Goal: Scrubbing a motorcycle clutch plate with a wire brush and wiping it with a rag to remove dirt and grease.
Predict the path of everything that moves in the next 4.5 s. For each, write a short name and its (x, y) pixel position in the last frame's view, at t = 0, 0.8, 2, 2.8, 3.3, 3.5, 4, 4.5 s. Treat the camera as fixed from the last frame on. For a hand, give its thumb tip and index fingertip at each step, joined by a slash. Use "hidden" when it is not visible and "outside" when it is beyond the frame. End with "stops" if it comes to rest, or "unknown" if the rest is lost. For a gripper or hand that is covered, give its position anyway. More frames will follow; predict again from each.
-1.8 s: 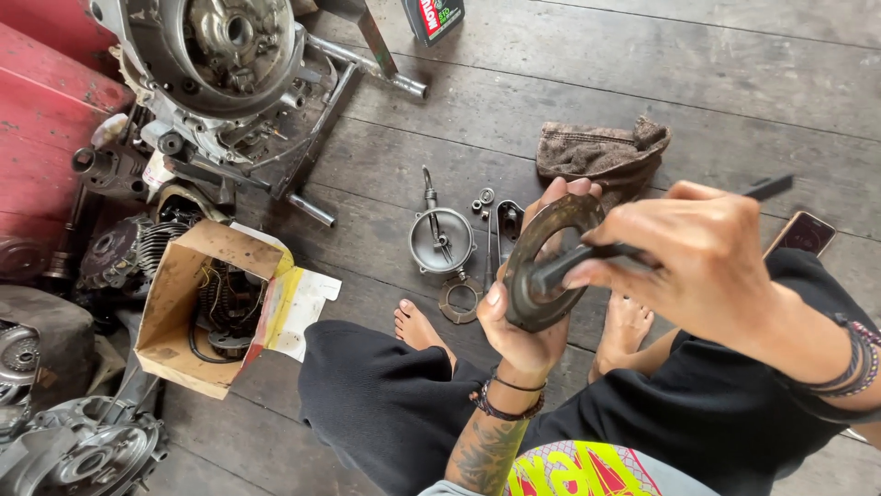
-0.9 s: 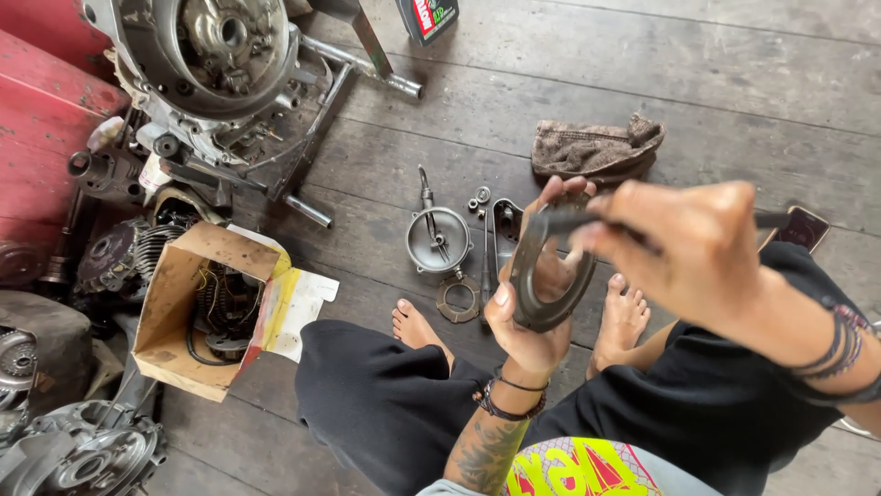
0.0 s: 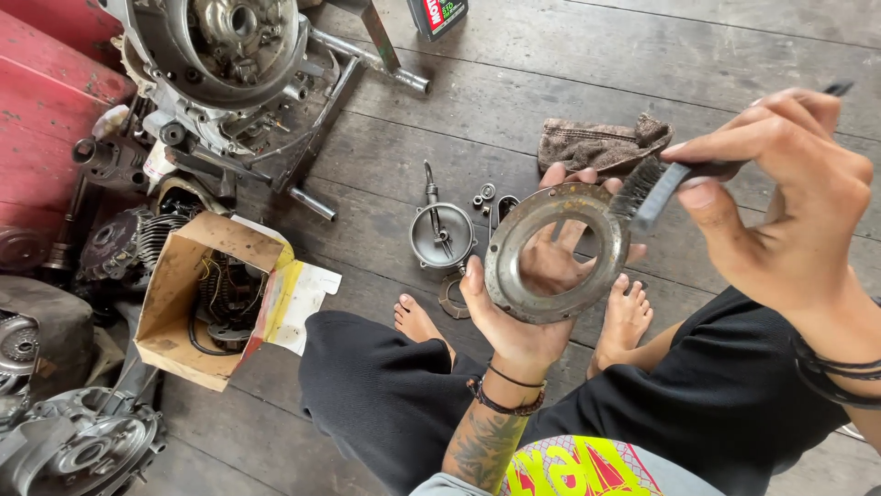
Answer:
round metal clutch plate: (557, 254) (571, 250) (509, 258) (536, 264) (522, 262) (525, 258) (550, 246) (544, 253)
black-handled wire brush: (736, 154) (731, 157) (640, 169) (694, 197) (701, 195) (683, 206) (673, 211) (711, 191)
left hand: (475, 254)/(559, 167) (534, 288)/(569, 213) (443, 280)/(481, 186) (513, 305)/(531, 173) (481, 301)/(515, 179) (499, 303)/(521, 174) (498, 269)/(544, 167) (497, 284)/(536, 175)
right hand: (663, 179)/(681, 160) (605, 210)/(651, 180) (552, 199)/(583, 179) (613, 206)/(616, 182) (610, 205)/(606, 185) (592, 214)/(597, 199) (583, 226)/(586, 213) (613, 197)/(617, 188)

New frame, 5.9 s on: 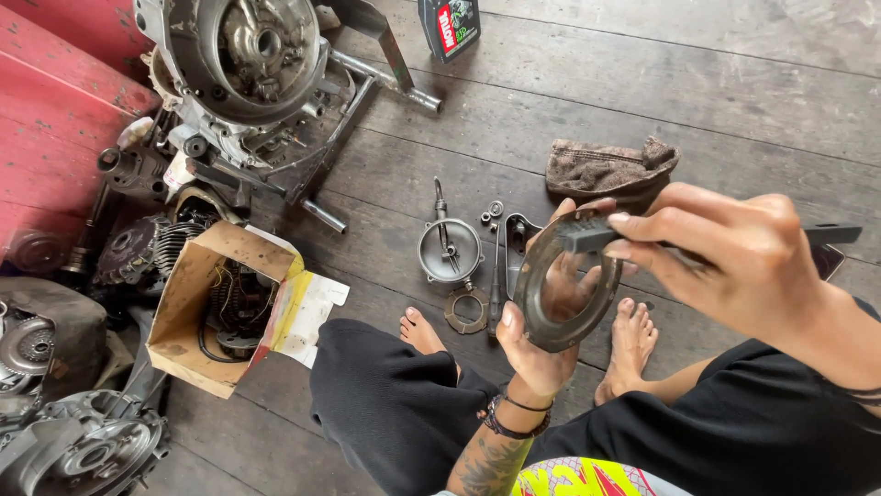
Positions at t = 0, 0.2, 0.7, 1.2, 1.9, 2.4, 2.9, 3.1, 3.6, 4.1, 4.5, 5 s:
round metal clutch plate: (570, 280) (574, 281) (569, 277) (574, 275) (545, 263) (501, 254) (516, 266) (517, 268) (522, 269) (539, 267) stops
black-handled wire brush: (709, 237) (682, 279) (687, 265) (688, 279) (663, 311) (706, 286) (721, 269) (724, 270) (727, 265) (736, 188) (730, 232) (725, 228)
left hand: (514, 301)/(566, 204) (520, 302)/(577, 201) (509, 297)/(565, 199) (499, 295)/(564, 245) (482, 269)/(539, 183) (432, 274)/(477, 180) (465, 301)/(497, 192) (478, 312)/(502, 194) (481, 309)/(508, 195) (498, 282)/(544, 192) (498, 293)/(547, 198) (497, 294)/(548, 195)
right hand: (623, 250)/(626, 229) (602, 299)/(599, 281) (603, 277)/(605, 256) (606, 289)/(605, 269) (590, 329)/(585, 308) (616, 290)/(618, 274) (624, 262)/(631, 255) (636, 262)/(638, 246) (643, 258)/(648, 249) (640, 243)/(640, 232) (635, 271)/(606, 284) (632, 270)/(612, 279)

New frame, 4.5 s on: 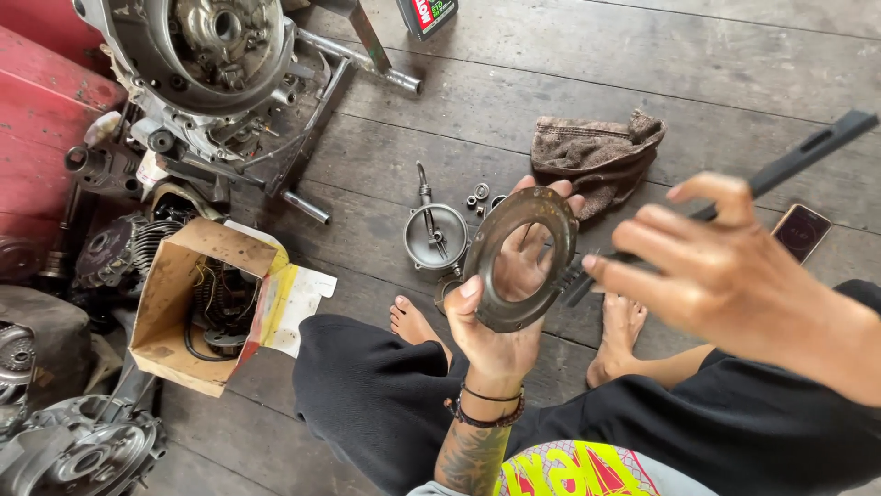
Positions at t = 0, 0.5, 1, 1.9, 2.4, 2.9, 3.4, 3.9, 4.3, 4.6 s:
round metal clutch plate: (520, 259) (518, 260) (519, 261) (519, 262) (512, 261) (510, 265) (497, 257) (507, 260) (515, 263) (518, 262)
black-handled wire brush: (719, 208) (713, 204) (718, 191) (694, 215) (697, 210) (695, 216) (686, 219) (711, 185) (724, 186) (738, 178)
left hand: (479, 286)/(528, 181) (477, 288)/(529, 179) (475, 294)/(526, 180) (462, 283)/(529, 183) (452, 292)/(517, 179) (450, 296)/(512, 183) (428, 285)/(484, 179) (448, 291)/(502, 179) (456, 303)/(515, 180) (468, 306)/(521, 178)
right hand: (622, 253)/(593, 268) (618, 252)/(598, 263) (615, 262)/(603, 248) (615, 286)/(592, 274) (602, 275)/(598, 267) (603, 283)/(595, 271) (591, 273)/(583, 271) (595, 247)/(599, 231) (602, 243)/(605, 227) (619, 228)/(624, 220)

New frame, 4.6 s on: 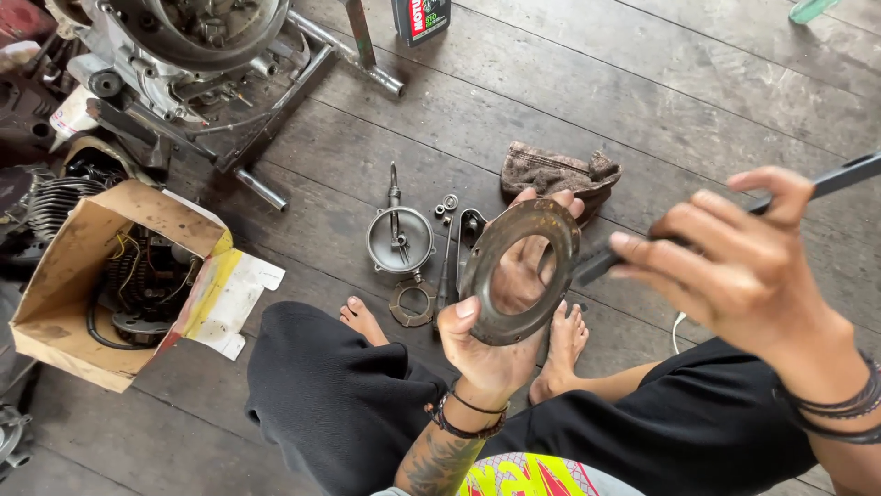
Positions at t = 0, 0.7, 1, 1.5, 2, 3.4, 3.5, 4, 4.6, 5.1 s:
round metal clutch plate: (520, 270) (516, 271) (517, 269) (517, 267) (510, 264) (504, 241) (504, 243) (498, 239) (488, 234) (485, 235)
black-handled wire brush: (727, 219) (714, 245) (701, 249) (725, 225) (750, 208) (660, 206) (661, 206) (660, 202) (655, 193) (639, 197)
left hand: (472, 308)/(527, 189) (473, 304)/(523, 195) (470, 302)/(519, 191) (465, 294)/(519, 188) (434, 274)/(506, 183) (432, 234)/(491, 157) (433, 234)/(490, 160) (430, 233)/(484, 160) (418, 224)/(474, 156) (416, 228)/(470, 160)
right hand: (613, 251)/(618, 244) (591, 272)/(593, 280) (591, 285)/(589, 284) (600, 252)/(611, 249) (662, 242)/(681, 223) (591, 262)/(590, 231) (592, 257)/(592, 228) (592, 255)/(591, 225) (588, 247)/(583, 219) (577, 252)/(574, 220)

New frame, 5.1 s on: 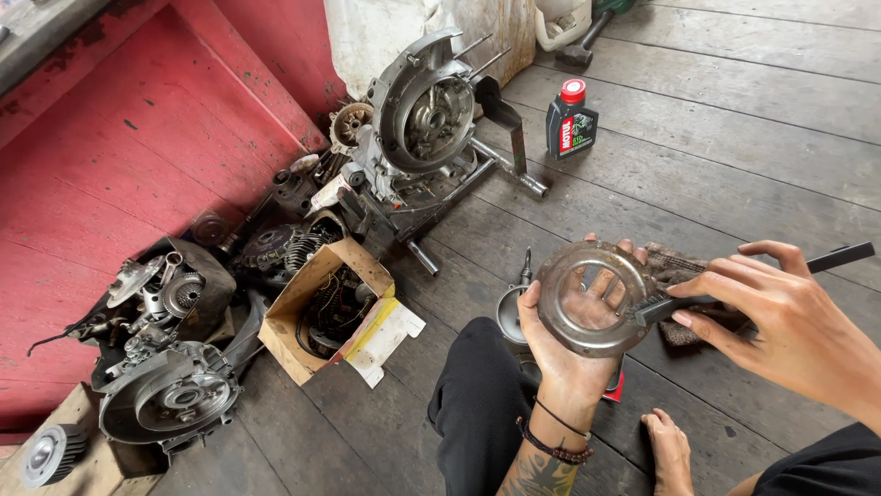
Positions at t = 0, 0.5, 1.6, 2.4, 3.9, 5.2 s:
round metal clutch plate: (595, 298) (596, 297) (619, 311) (585, 302) (621, 290) (655, 319)
black-handled wire brush: (753, 282) (756, 278) (697, 361) (701, 353) (740, 301) (722, 307)
left hand: (536, 283)/(588, 237) (539, 282)/(591, 233) (584, 321)/(620, 242) (559, 310)/(580, 236) (576, 328)/(602, 224) (604, 304)/(666, 265)
right hand: (687, 327)/(684, 297) (688, 345)/(683, 315) (640, 377)/(656, 358) (638, 363)/(667, 359) (691, 304)/(680, 292) (692, 310)/(706, 296)

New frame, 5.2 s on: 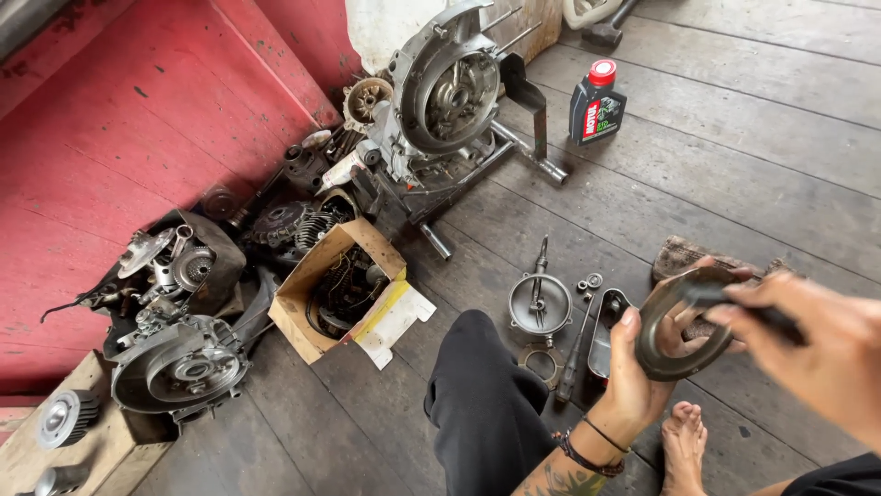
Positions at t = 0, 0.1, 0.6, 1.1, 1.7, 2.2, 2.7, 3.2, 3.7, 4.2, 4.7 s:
round metal clutch plate: (687, 322) (688, 320) (694, 325) (681, 320) (635, 308) (672, 326) (675, 332) (684, 336) (681, 339) (683, 343) (671, 339)
black-handled wire brush: (758, 314) (778, 305) (793, 298) (790, 292) (807, 328) (837, 330) (829, 337) (846, 298) (867, 275) (833, 306) (858, 271)
left hand: (633, 304)/(700, 266) (631, 304)/(707, 253) (659, 332)/(714, 265) (646, 324)/(693, 262) (569, 319)/(618, 246) (630, 339)/(689, 272) (632, 342)/(692, 277) (637, 343)/(700, 283) (633, 352)/(686, 285) (634, 358)/(702, 291) (620, 347)/(672, 280)
right hand: (725, 315)/(742, 301) (742, 308)/(765, 295) (746, 324)/(758, 292) (729, 327)/(737, 291) (748, 326)/(760, 314) (749, 315)/(768, 310) (728, 326)/(738, 323) (746, 314)/(767, 300) (743, 301)/(770, 293) (706, 334)/(733, 327) (741, 298)/(770, 292)

